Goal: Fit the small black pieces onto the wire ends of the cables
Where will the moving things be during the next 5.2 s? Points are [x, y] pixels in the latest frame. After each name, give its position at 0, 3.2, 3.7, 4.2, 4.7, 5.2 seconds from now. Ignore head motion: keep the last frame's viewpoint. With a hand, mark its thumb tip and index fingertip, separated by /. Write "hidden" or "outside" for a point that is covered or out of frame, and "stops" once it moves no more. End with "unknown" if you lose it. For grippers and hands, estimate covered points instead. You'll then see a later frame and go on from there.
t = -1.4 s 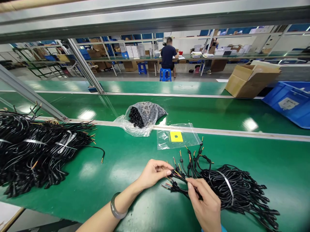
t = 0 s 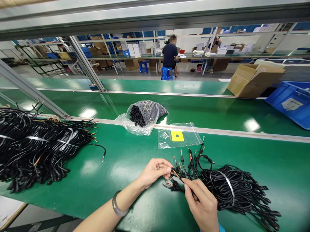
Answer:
tied bundle of black cables: [229, 189] hidden hidden hidden [226, 184] [225, 185]
small black piece: [172, 171] hidden hidden [180, 182] stops

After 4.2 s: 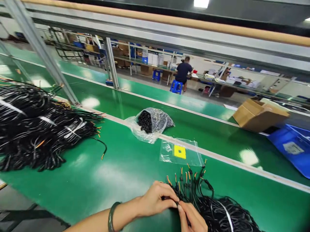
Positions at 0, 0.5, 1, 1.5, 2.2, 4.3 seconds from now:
tied bundle of black cables: hidden [227, 219] [226, 220] [227, 222] [220, 220] [258, 231]
left hand: [178, 207]/[180, 203] [178, 206]/[177, 203] [178, 208]/[177, 205] [173, 204]/[177, 178] [166, 174]/[164, 164] [165, 173]/[167, 164]

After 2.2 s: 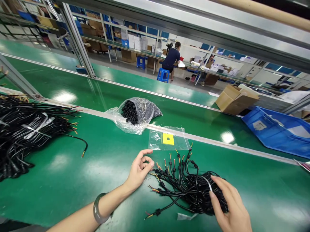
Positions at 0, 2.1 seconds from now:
tied bundle of black cables: [203, 191] [232, 194]
right hand: [212, 194]/[211, 180] [244, 206]/[239, 188]

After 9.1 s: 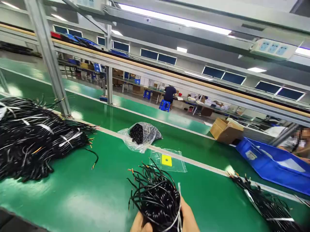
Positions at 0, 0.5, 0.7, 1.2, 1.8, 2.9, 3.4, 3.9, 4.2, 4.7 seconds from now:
tied bundle of black cables: [157, 201] [194, 209] [206, 210] [201, 210] [211, 208] [211, 197] [213, 203] [213, 205] [215, 204] [213, 201]
small black piece: hidden hidden hidden hidden hidden hidden [164, 160] [164, 163] [164, 166] [167, 181]

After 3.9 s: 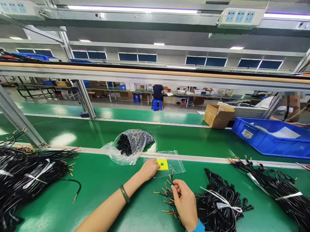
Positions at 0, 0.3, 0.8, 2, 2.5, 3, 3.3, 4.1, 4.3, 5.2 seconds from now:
small black piece: [159, 169] [159, 172] [163, 191] [162, 192] [162, 193] [164, 193] [165, 202] [166, 201] stops
left hand: [158, 167]/[158, 171] [159, 171]/[159, 174] [164, 187]/[161, 189] [163, 190]/[161, 192] [163, 193]/[162, 193] [165, 196]/[166, 192] [166, 205]/[167, 200] [167, 204]/[160, 196] [168, 204]/[159, 198] [171, 203]/[161, 197]
right hand: [173, 185]/[172, 185] [173, 185]/[171, 185] [169, 191]/[167, 190] [169, 195]/[165, 192] [167, 197]/[164, 197] [176, 201]/[176, 203] [174, 202]/[170, 204] [173, 203]/[170, 211] [172, 203]/[171, 212] [175, 204]/[172, 208]

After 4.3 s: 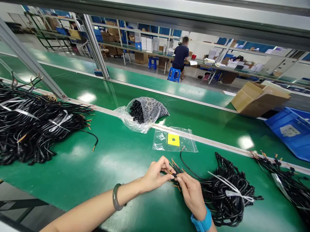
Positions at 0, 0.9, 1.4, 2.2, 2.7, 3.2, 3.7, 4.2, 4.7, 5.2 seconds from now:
small black piece: [175, 175] [176, 176] [176, 177] [182, 161] [185, 153] stops
small black piece: hidden hidden hidden hidden hidden hidden [168, 137] [169, 143] [170, 150] [168, 158]
left hand: [175, 177]/[166, 169] [178, 177]/[169, 169] [178, 179]/[171, 171] [170, 160]/[168, 157] [152, 141]/[153, 138] [141, 123]/[142, 122] [165, 137]/[170, 136] [169, 141]/[173, 143] [172, 148]/[172, 149] [169, 156]/[170, 156]
right hand: [179, 177]/[176, 182] [182, 178]/[177, 179] [181, 179]/[177, 181] [185, 170]/[184, 169] [182, 160]/[183, 163] [180, 164]/[181, 166] [183, 164]/[181, 163] [184, 164]/[180, 163] [184, 166]/[179, 166] [185, 166]/[182, 167]

